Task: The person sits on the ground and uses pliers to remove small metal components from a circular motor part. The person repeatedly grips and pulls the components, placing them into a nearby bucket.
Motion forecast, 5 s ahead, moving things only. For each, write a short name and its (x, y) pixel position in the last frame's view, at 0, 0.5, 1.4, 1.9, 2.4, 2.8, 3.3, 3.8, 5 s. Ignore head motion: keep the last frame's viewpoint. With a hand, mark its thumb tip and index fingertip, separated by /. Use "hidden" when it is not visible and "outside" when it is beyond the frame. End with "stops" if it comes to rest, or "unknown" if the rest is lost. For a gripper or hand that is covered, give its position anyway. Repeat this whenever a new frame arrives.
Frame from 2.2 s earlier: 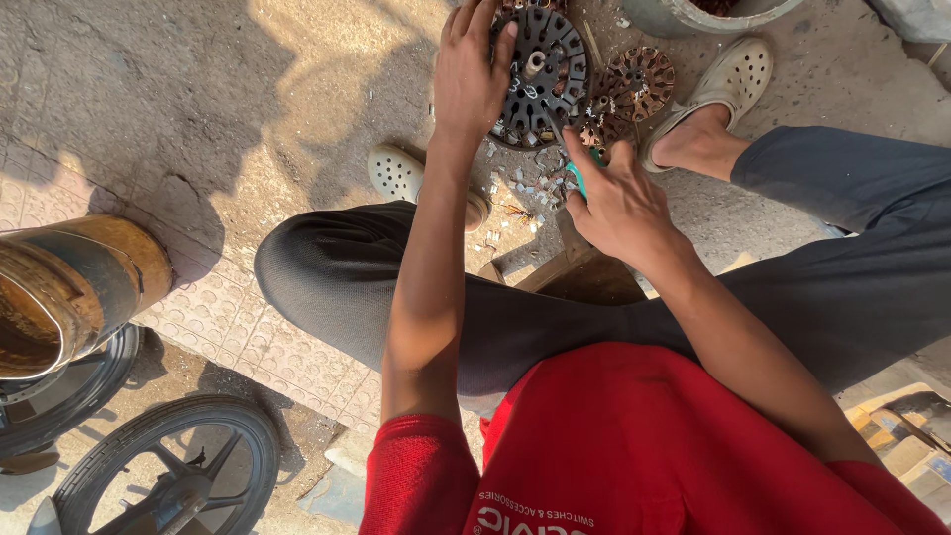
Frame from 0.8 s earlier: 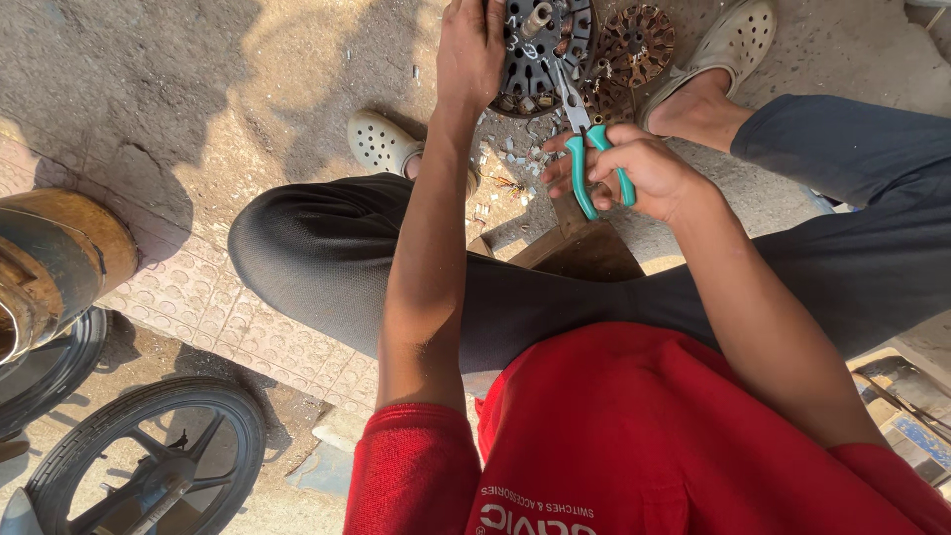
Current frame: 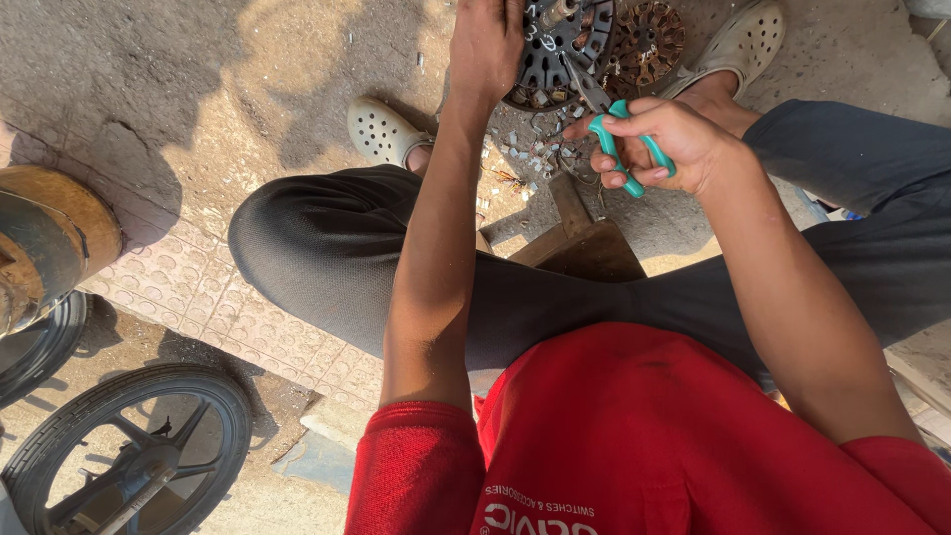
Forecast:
teal-handled long-nose pliers: (611, 119) (608, 126) (628, 163) (630, 76) (631, 78) (602, 108) (617, 97) (615, 89) (607, 101)
dark slotted circular motor stator with shaft: (556, 42) (554, 44) (553, 39) (548, 40) (548, 36) (548, 33) (545, 40) (540, 28) (541, 26)
small copper wire coil: hidden hidden hidden hidden hidden (564, 55) (562, 57) (564, 53) (585, 31)
right hand: (605, 124)/(572, 139) (603, 136)/(573, 151) (631, 186)/(639, 188) (629, 99)/(639, 66) (630, 97)/(649, 99) (591, 114)/(591, 137) (596, 121)/(620, 138) (608, 129)/(645, 65) (639, 173)/(603, 145)

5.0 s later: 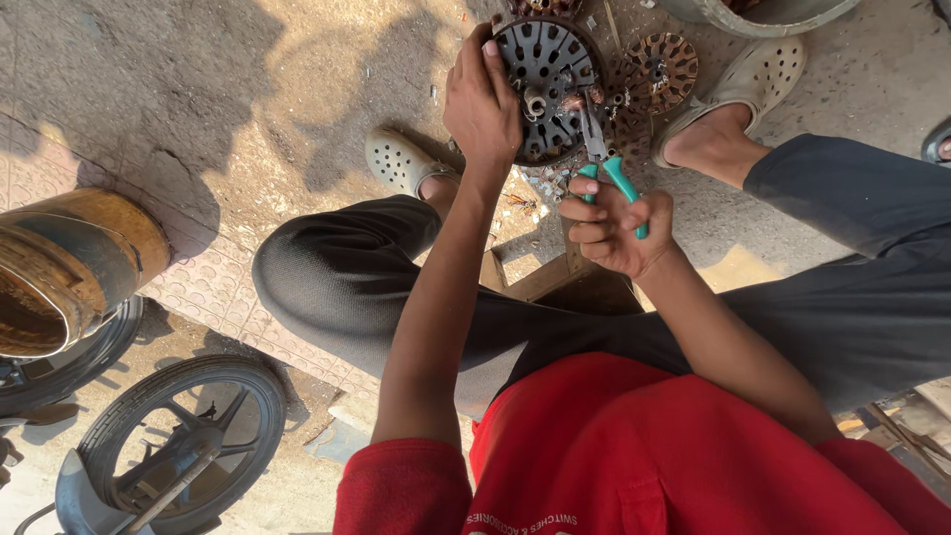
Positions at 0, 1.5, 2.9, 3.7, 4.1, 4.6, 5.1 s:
teal-handled long-nose pliers: (602, 160) (647, 169) (622, 38) (736, 33) (708, 107) (585, 174) (589, 166)
dark slotted circular motor stator with shaft: (541, 89) (525, 85) (528, 83) (527, 87) (531, 81) (530, 87) (523, 117)
small copper wire coil: (580, 100) hidden outside outside hidden hidden hidden
left hand: (486, 44)/(486, 21) (485, 39)/(464, 18) (488, 47)/(473, 34) (493, 37)/(479, 27) (498, 42)/(461, 14) (498, 27)/outside (506, 47)/(478, 17)
right hand: (631, 229)/(598, 200) (627, 191)/(629, 167) (612, 53)/(595, 44) (704, 109)/(691, 55) (689, 165)/(671, 123) (597, 198)/(566, 195) (601, 179)/(580, 181)

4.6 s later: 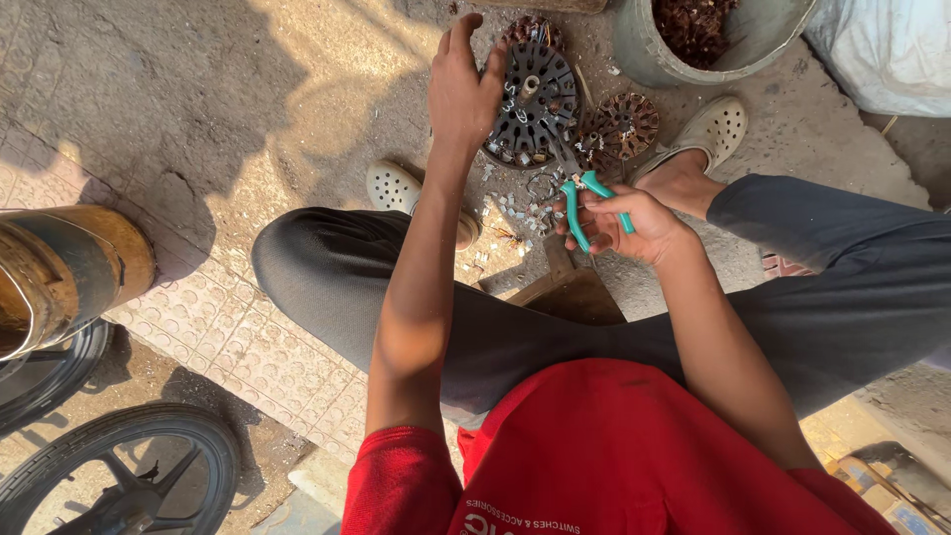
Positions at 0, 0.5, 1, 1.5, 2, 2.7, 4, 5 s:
teal-handled long-nose pliers: (576, 181) (579, 177) (604, 202) (578, 183) (609, 200) (612, 144) (592, 154) (595, 169)
small copper wire coil: hidden hidden hidden hidden hidden (564, 108) (553, 128) hidden
left hand: (501, 43)/(476, 17) (510, 38)/(486, 20) (495, 39)/(488, 42) (497, 45)/(481, 44) (497, 49)/(478, 80) (536, 160)/(496, 45) (540, 170)/(511, 47) (553, 84)/(516, 43)
right hand: (588, 201)/(558, 205) (591, 188)/(571, 193) (609, 220)/(590, 236) (589, 197)/(564, 209) (615, 222)/(597, 232) (627, 172)/(637, 174) (609, 172)/(603, 146) (595, 204)/(621, 206)

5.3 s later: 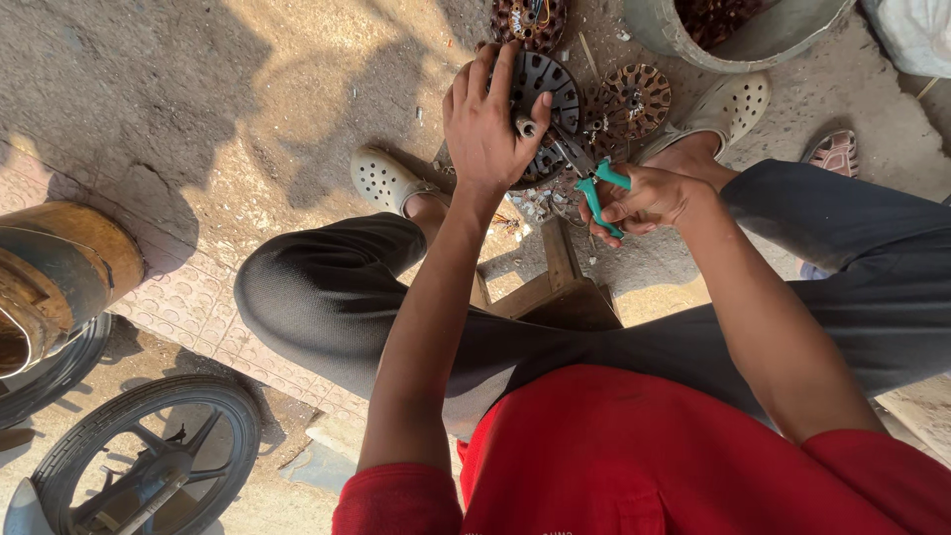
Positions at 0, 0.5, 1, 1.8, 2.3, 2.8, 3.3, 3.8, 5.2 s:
teal-handled long-nose pliers: (590, 175) (593, 165) (569, 189) (599, 140) (588, 174) outside (685, 97) (591, 155) (560, 164)
dark slotted circular motor stator with shaft: (528, 119) (524, 118) (527, 118) (529, 106) (528, 95) (528, 87) (502, 108) (504, 116) (504, 101)
small copper wire coil: hidden hidden (550, 136) (567, 120) (577, 111) hidden hidden hidden hidden
left hand: (547, 92)/(507, 40) (545, 89)/(503, 40) (549, 92)/(505, 39) (550, 83)/(503, 33) (552, 65)/(504, 15) (572, 64)/outside (488, 129)/(453, 56) (515, 108)/(495, 97) (480, 42)/(473, 20)
right hand: (595, 218)/(582, 219) (626, 191)/(619, 141) (570, 211)/(557, 214) (603, 160)/(607, 147) (603, 174)/(575, 190) (821, 30)/(816, 11) (671, 123)/(659, 110) (602, 179)/(591, 171) (558, 179)/(567, 157)

